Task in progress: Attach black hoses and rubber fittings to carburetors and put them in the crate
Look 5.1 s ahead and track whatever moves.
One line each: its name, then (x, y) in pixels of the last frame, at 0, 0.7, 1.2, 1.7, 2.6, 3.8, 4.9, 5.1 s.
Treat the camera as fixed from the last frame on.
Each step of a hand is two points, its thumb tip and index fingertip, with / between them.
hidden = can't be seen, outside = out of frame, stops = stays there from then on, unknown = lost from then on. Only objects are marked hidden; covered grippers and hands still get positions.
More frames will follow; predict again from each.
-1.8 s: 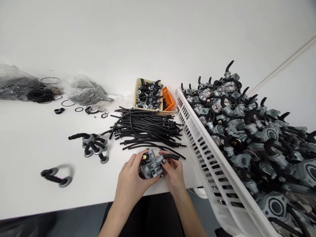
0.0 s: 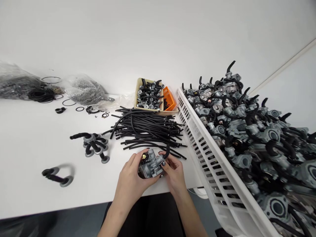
black rubber elbow fitting with metal cap: (166, 153) (170, 156) (170, 156) (171, 157) (169, 156) (171, 157) (170, 157) (170, 159)

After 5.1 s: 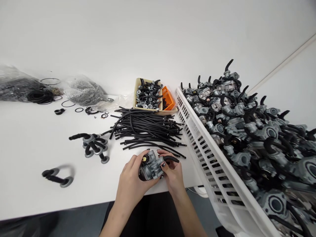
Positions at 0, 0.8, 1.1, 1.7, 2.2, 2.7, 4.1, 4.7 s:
grey metal carburetor: (150, 167) (150, 167) (149, 166) (149, 167) (142, 173) (136, 173) (124, 169) (122, 169)
black rubber elbow fitting with metal cap: (169, 159) (168, 159) (167, 160) (164, 158) (153, 153) (144, 150) (122, 142) (120, 141)
long black hose: hidden hidden hidden hidden hidden hidden (161, 66) (195, 182)
left hand: (154, 171)/(149, 151) (154, 172)/(148, 151) (154, 173)/(148, 151) (154, 172)/(146, 151) (146, 174)/(140, 155) (138, 171)/(136, 153) (105, 156)/(128, 151) (104, 160)/(126, 150)
right hand: (162, 161)/(160, 157) (163, 161)/(159, 157) (162, 162)/(159, 158) (165, 159)/(165, 152) (156, 151)/(150, 153) (156, 149)/(153, 141) (169, 99)/(169, 92) (158, 178)/(157, 180)

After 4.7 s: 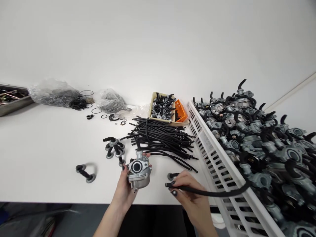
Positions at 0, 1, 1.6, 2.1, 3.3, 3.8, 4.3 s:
grey metal carburetor: (139, 172) (146, 170) (145, 169) (144, 169) (152, 179) (154, 179) (157, 188)
black rubber elbow fitting with metal cap: (138, 146) (144, 146) (143, 146) (145, 148) (155, 156) (157, 156) (165, 164)
long black hose: (210, 194) (190, 191) (177, 203) (177, 209) (167, 178) (167, 169) (157, 167)
left hand: (126, 161)/(142, 155) (143, 166)/(141, 154) (146, 166)/(140, 156) (149, 167)/(140, 156) (152, 180)/(152, 160) (153, 179)/(154, 158) (156, 183)/(156, 168)
right hand: (173, 185)/(173, 186) (167, 179)/(166, 181) (162, 188)/(162, 192) (158, 186)/(159, 193) (164, 183)/(171, 176) (165, 184)/(168, 166) (166, 200)/(163, 167)

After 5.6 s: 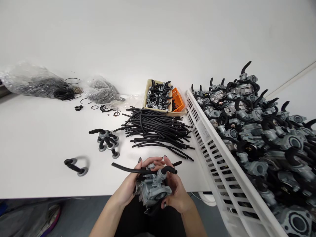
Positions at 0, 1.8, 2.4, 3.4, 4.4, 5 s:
grey metal carburetor: (152, 188) hidden (140, 163) (143, 164) (143, 173) (145, 179)
black rubber elbow fitting with metal cap: (167, 170) hidden (145, 143) (148, 143) (147, 145) (155, 152)
long black hose: (143, 171) (143, 164) (145, 167) (147, 169) (144, 190) (143, 195)
right hand: (163, 208)/(160, 157) (158, 183)/(151, 177) (162, 180)/(155, 180) (154, 170)/(158, 153) (163, 154)/(160, 145) (153, 151)/(149, 151)

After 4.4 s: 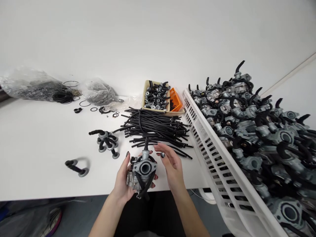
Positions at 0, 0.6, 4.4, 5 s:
grey metal carburetor: (142, 172) (145, 178) (255, 80) (259, 80)
black rubber elbow fitting with metal cap: (146, 144) (153, 151) (254, 65) (256, 66)
left hand: (133, 153)/(149, 152) (136, 155)/(156, 161) unknown
right hand: (162, 153)/(158, 144) (151, 149)/(148, 150) (252, 85)/(261, 69) unknown

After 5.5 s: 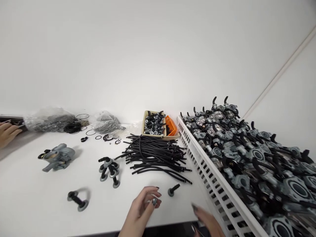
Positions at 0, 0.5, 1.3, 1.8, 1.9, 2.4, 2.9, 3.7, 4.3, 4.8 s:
grey metal carburetor: (58, 157) (58, 157) (48, 162) (113, 201) (131, 211) (158, 188) (156, 190) (154, 191) (153, 197) (152, 199)
black rubber elbow fitting with metal cap: (173, 190) (174, 187) (175, 188) (175, 188) (175, 188) (181, 186) (177, 184) (170, 178) (170, 183) (169, 183)
left hand: (154, 196)/(159, 192) (39, 204)/(42, 198) (45, 162)/(35, 173) unknown
right hand: (189, 216)/(192, 189) (172, 190)/(171, 179) (173, 190)/(172, 179) (173, 190)/(172, 180) (173, 190)/(172, 180) (179, 185)/(180, 178) (174, 181)/(175, 169) (168, 180)/(172, 164) (166, 184)/(169, 170) (167, 184)/(168, 170)

